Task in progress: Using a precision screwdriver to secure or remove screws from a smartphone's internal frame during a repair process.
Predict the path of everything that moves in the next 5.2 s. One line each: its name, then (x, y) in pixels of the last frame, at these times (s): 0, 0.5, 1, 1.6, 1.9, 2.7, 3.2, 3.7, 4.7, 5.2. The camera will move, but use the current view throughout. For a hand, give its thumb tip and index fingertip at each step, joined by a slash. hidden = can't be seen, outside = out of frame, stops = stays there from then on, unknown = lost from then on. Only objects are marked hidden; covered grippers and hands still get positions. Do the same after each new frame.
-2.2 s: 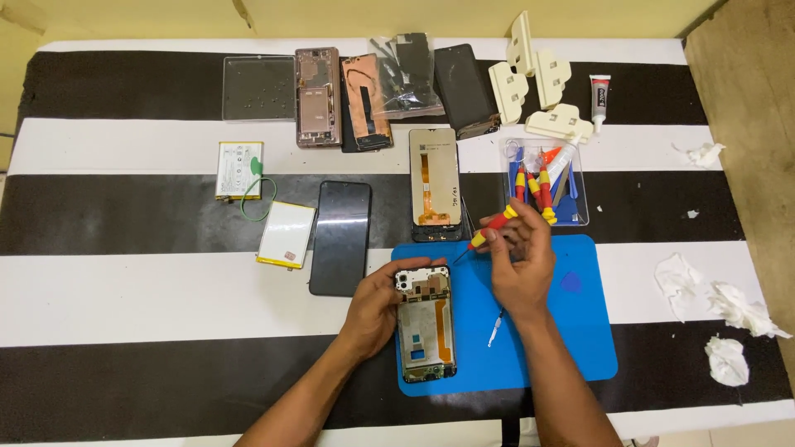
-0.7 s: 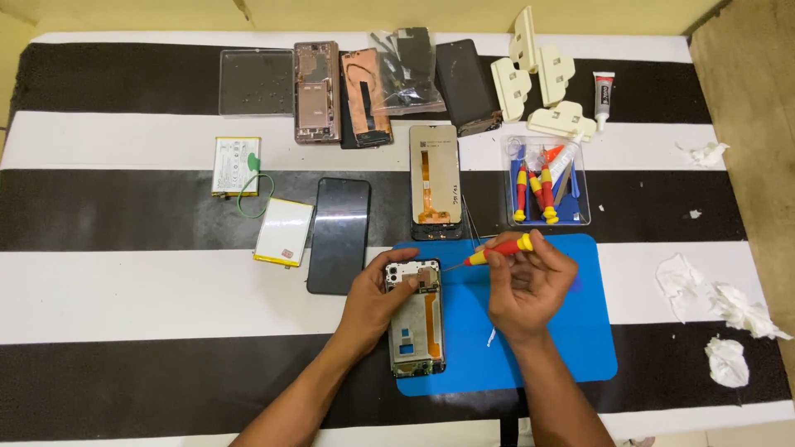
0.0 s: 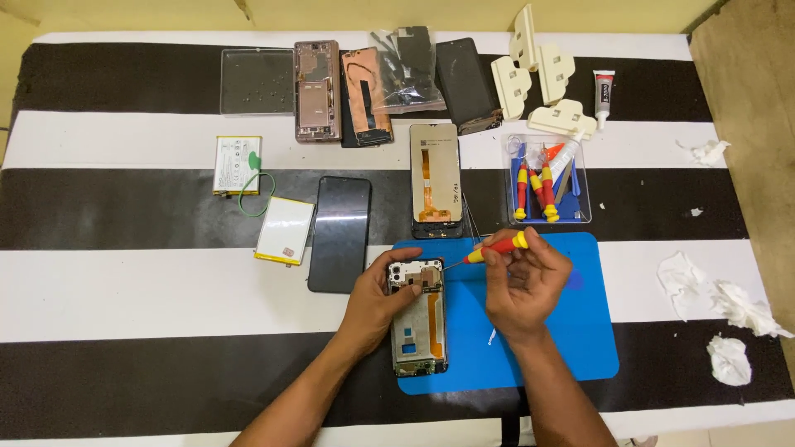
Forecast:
red and yellow precision screwdriver: (494, 250) (486, 251) (480, 255) (471, 260) (461, 263) (466, 262) (465, 263) (463, 256) (469, 256) (469, 249)
left hand: (425, 294)/(423, 253) (426, 291)/(421, 260) (425, 286)/(419, 257) (423, 288)/(418, 260) (422, 286)/(418, 258) (421, 276)/(419, 257) stops
right hand: (492, 253)/(529, 230) (483, 253)/(519, 234) (475, 256)/(508, 240) (469, 262)/(488, 249) (447, 274)/(458, 255) (467, 261)/(464, 262) (465, 264)/(474, 254) (450, 274)/(482, 246) (469, 258)/(486, 244) (460, 263)/(487, 238)

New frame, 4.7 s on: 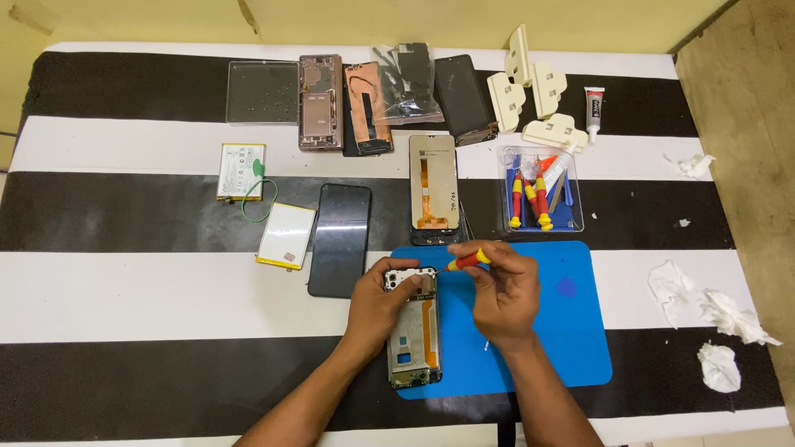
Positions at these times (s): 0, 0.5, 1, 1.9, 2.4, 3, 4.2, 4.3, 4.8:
red and yellow precision screwdriver: (466, 261) (466, 254) (467, 254) (457, 254) (440, 268) (439, 269) (424, 278) stops
right hand: (466, 263)/(483, 249) (458, 268)/(484, 243) (457, 271)/(479, 246) (448, 266)/(467, 240) (423, 273)/(457, 251) (423, 273)/(458, 256) (414, 278)/(420, 272) (412, 279)/(430, 264) (416, 285)/(442, 268)

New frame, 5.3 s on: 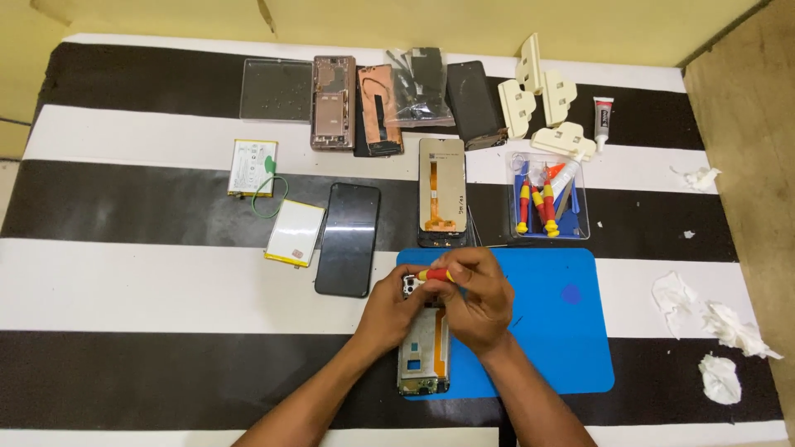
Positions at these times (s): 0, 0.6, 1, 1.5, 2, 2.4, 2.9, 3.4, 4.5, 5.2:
red and yellow precision screwdriver: (436, 274) (438, 274) (436, 271) (439, 269) (437, 265) (431, 269) (431, 271) (439, 271) (439, 268) (454, 262)
right hand: (431, 280)/(451, 268) (435, 276)/(451, 270) (430, 273)/(442, 263) (438, 273)/(450, 262) (443, 267)/(449, 258) (432, 275)/(438, 262) (420, 293)/(446, 263) (432, 275)/(455, 263) (429, 281)/(452, 261) (461, 263)/(470, 257)

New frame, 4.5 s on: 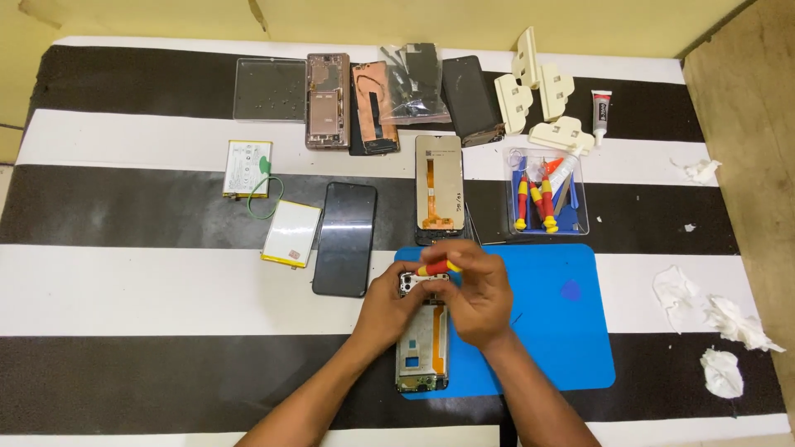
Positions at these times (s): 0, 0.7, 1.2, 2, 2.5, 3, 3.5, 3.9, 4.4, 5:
red and yellow precision screwdriver: (436, 267) (451, 260) (484, 266) hidden hidden hidden hidden hidden hidden hidden
left hand: (431, 282)/(425, 269) (427, 285)/(429, 269) (430, 290)/(433, 270) (414, 301)/(426, 261) (415, 303)/(428, 266) (415, 301)/(427, 261) (409, 306)/(426, 264) stops
right hand: (427, 280)/(449, 260) (459, 261)/(467, 255) (479, 264)/(473, 234) (433, 284)/(427, 274) (434, 287)/(432, 281) (434, 287)/(431, 282) (427, 287)/(423, 278) stops

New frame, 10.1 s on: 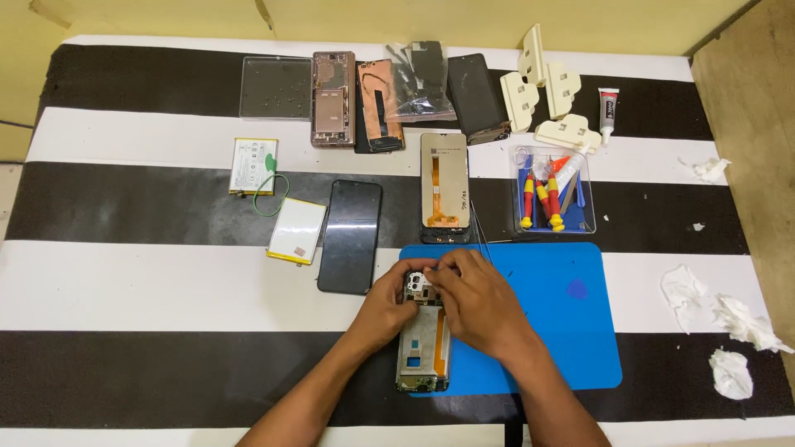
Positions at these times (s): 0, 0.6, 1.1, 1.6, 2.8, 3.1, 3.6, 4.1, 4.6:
left hand: (409, 309)/(434, 264) (409, 307)/(435, 264) (416, 286)/(437, 262) (409, 296)/(433, 265) (409, 300)/(432, 268) (410, 301)/(432, 268) (407, 303)/(431, 260) (404, 298)/(423, 255) (402, 299)/(423, 258)
right hand: (443, 283)/(431, 288) (443, 282)/(432, 289) (443, 283)/(435, 287) (445, 286)/(435, 289) (453, 286)/(433, 297) (450, 278)/(433, 285) (440, 286)/(423, 287) (434, 290)/(417, 289) (423, 300)/(416, 273)

